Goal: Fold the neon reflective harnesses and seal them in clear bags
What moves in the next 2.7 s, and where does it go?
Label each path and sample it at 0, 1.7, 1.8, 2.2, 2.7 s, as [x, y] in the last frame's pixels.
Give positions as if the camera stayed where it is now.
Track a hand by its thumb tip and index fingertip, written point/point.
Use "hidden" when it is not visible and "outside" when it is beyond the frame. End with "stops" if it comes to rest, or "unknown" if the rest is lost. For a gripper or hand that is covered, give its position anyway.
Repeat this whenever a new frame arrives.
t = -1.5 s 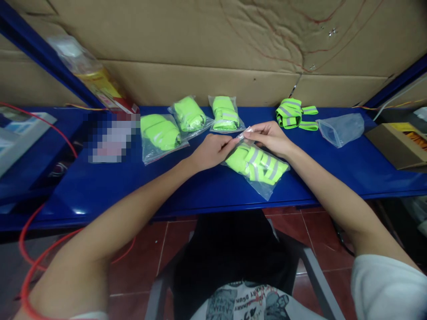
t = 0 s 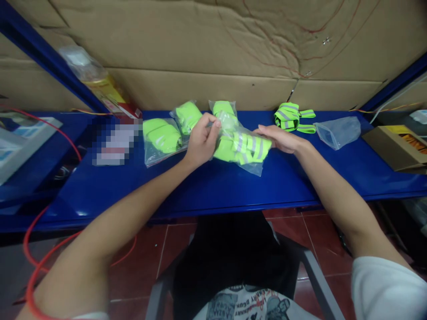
neon harness packed in clear bag: [242, 148] [248, 115] stops
empty clear plastic bag: [338, 132] [338, 132] [351, 129] [338, 86] [220, 78]
left hand: [223, 121]/[217, 130] [237, 150]/[241, 152] [237, 150]/[241, 152] [237, 141]/[240, 141] [215, 111]/[215, 111]

